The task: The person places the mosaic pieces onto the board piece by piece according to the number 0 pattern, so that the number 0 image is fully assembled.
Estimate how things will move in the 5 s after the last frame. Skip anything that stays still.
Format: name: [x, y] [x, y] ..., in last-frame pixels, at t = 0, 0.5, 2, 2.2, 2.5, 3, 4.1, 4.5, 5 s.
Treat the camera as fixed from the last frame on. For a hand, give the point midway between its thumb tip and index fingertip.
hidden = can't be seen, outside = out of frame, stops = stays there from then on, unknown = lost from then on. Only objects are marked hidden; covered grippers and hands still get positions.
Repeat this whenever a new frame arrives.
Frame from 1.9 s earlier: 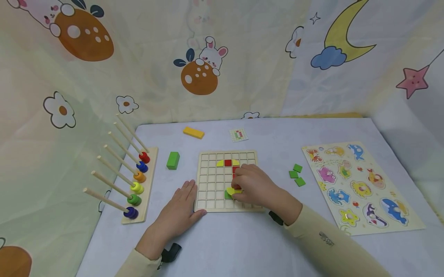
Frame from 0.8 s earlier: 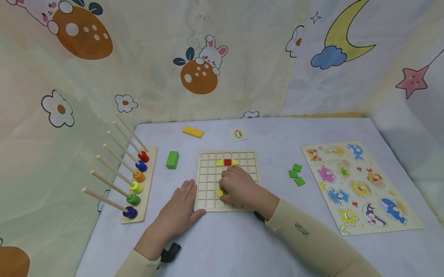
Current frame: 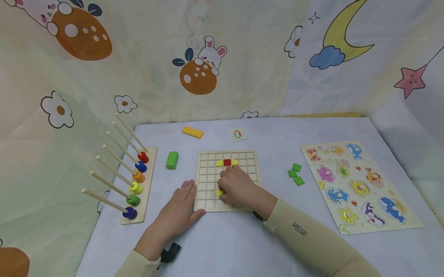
green square mosaic tile: [299, 181] [299, 181] [299, 181] [299, 181] [299, 181] [299, 181] [296, 182] [291, 180] [282, 179]
right hand: [224, 197] [228, 189] [285, 174] [290, 175] [296, 177] [301, 182] [300, 185] [296, 183] [286, 181]

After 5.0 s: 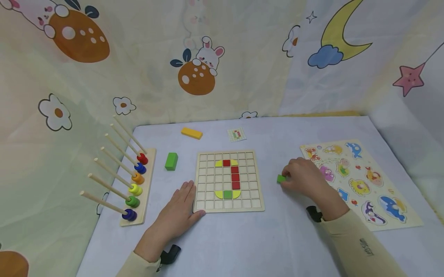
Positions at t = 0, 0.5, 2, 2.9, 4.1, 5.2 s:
green square mosaic tile: [281, 178] [269, 177] [240, 173] [226, 171] [217, 170] [218, 170]
right hand: [286, 181] [274, 179] [243, 176] [231, 173] [222, 173] [221, 173]

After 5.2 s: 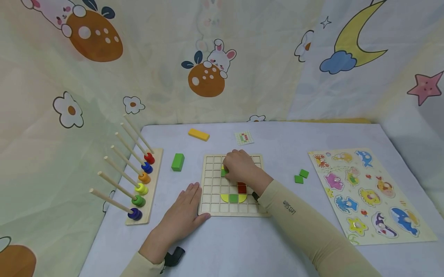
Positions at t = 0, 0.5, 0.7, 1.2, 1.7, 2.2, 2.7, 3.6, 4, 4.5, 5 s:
right hand: [228, 176] [227, 176] [227, 176] [236, 168] [259, 164] [281, 159] [298, 163] [309, 175] [309, 176] [309, 175] [302, 172]

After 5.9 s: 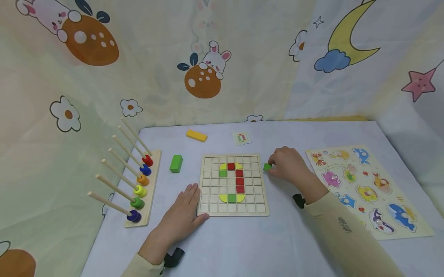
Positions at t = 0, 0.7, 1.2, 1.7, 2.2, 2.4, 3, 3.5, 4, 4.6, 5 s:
green square mosaic tile: [267, 167] [250, 165] [237, 167] [227, 174] [223, 178] stops
right hand: [272, 169] [255, 168] [241, 171] [232, 176] [229, 182] [228, 183] [227, 184] [227, 182] [240, 172] [268, 164] [283, 166]

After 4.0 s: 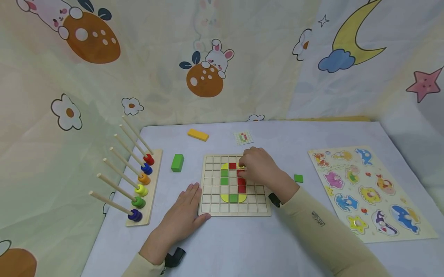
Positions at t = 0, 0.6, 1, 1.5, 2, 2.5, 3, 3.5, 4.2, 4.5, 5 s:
green square mosaic tile: [298, 178] hidden hidden hidden [298, 178] [298, 177] [294, 174] [282, 172] [258, 173] [248, 175] [232, 182]
right hand: [242, 172] [270, 165] [285, 166] [297, 175] [301, 180] [301, 181] [299, 176] [286, 174] [262, 176] [251, 179] [237, 185]

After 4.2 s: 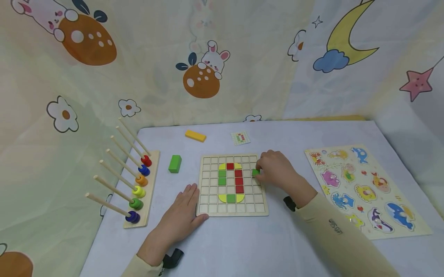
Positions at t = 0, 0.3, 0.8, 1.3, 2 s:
green square mosaic tile: [255, 173] [245, 175] [229, 182] [223, 187] hidden
right hand: [259, 176] [248, 178] [234, 185] [228, 191] unknown

